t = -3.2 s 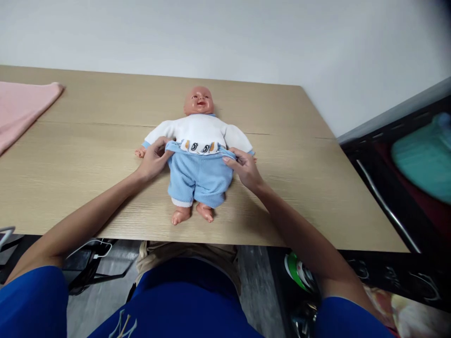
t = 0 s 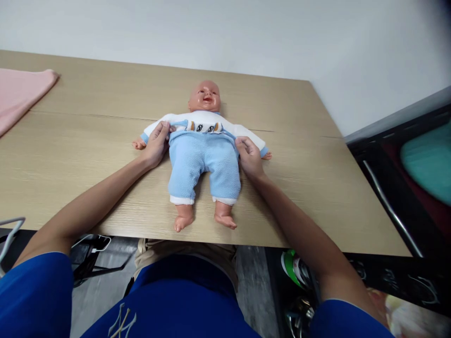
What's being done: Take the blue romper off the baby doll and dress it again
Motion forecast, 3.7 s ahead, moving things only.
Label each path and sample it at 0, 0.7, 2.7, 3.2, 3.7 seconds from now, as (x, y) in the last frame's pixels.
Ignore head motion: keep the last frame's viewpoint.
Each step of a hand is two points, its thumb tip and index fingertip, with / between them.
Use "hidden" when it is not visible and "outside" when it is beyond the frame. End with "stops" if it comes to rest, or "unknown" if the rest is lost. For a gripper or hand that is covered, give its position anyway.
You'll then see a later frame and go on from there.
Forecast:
left hand: (168, 120)/(171, 133) (174, 131)/(172, 133) unknown
right hand: (235, 138)/(233, 143) (166, 128)/(159, 118) (191, 111)/(200, 118) (198, 109)/(205, 118) (202, 107)/(207, 117)

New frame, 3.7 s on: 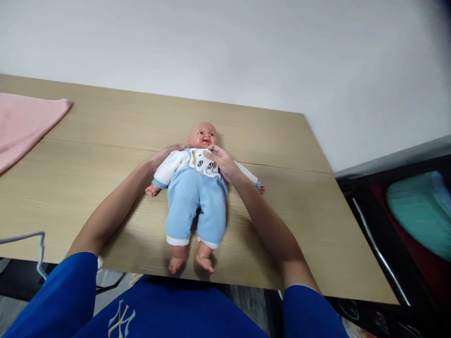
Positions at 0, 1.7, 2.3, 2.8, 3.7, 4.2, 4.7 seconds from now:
left hand: (185, 144)/(185, 154) (235, 170)/(232, 168) (227, 163)/(224, 162) (221, 156)/(222, 156) (210, 153)/(218, 151) (215, 168)/(215, 162) (183, 190)/(181, 178)
right hand: (203, 152)/(207, 155) (224, 182)/(222, 167) (238, 168)/(235, 173) unknown

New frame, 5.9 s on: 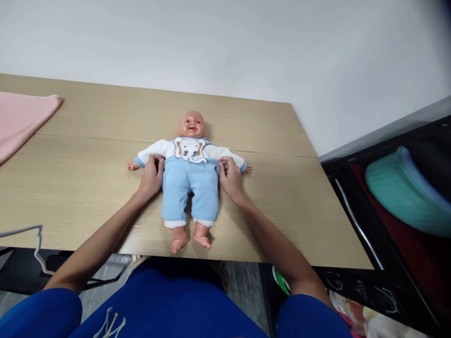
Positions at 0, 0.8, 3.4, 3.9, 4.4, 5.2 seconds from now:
baby doll in white top: (190, 169) (187, 171) (167, 155) (180, 160) (186, 171) (195, 174)
blue elephant romper: (190, 179) (187, 184) (164, 173) (176, 181) (183, 186) (193, 190)
left hand: (163, 159)/(162, 161) (215, 151)/(213, 142) (150, 118)/(165, 118) (182, 122)/(183, 127) (174, 149)/(173, 141) (182, 163)/(177, 147)
right hand: (220, 162)/(219, 162) (220, 159)/(232, 135) (189, 164)/(195, 160) (217, 166)/(218, 166) (230, 161)/(223, 162) (225, 168)/(225, 162)

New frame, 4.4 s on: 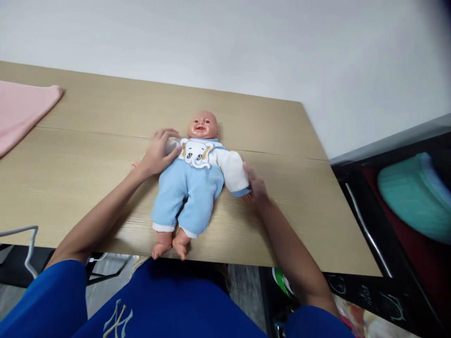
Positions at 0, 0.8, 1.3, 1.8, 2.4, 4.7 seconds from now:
baby doll in white top: (193, 171) (205, 174) outside (178, 303) (181, 312) (182, 288)
blue elephant romper: (189, 186) (202, 190) outside (204, 294) (205, 302) (209, 281)
left hand: (181, 148)/(180, 139) (193, 164)/(185, 146) unknown
right hand: (239, 161)/(230, 162) (237, 170)/(235, 163) outside (185, 328)/(177, 318) outside (228, 267)/(230, 266)

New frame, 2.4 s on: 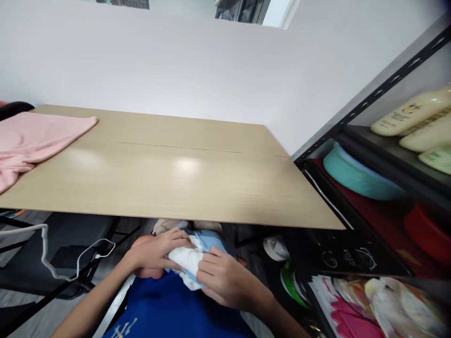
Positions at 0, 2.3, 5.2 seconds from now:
baby doll in white top: (189, 260) (187, 267) (208, 282)
blue elephant romper: (208, 247) (213, 268) (222, 236)
left hand: (187, 278)/(194, 254) (172, 244)/(170, 245) unknown
right hand: (198, 286)/(202, 284) (229, 251)/(231, 253) (255, 291)/(225, 224)

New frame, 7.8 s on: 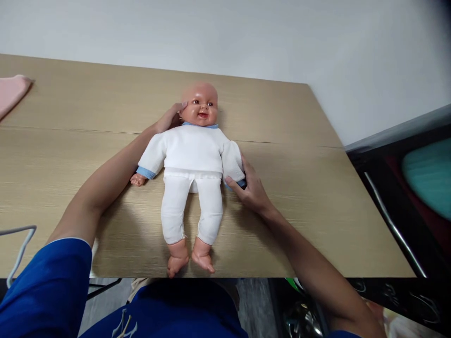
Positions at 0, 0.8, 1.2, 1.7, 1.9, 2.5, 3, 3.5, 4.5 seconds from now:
blue elephant romper: (232, 284) (232, 284) (232, 284) (232, 284) (232, 284) (225, 274) (224, 262) (227, 310) outside
right hand: (225, 178)/(234, 152) (224, 179)/(232, 157) (224, 179)/(232, 155) (222, 174)/(230, 153) (228, 169)/(237, 147) (230, 274)/(233, 259) (242, 261)/(240, 248) (237, 275)/(242, 276) outside/(224, 313)

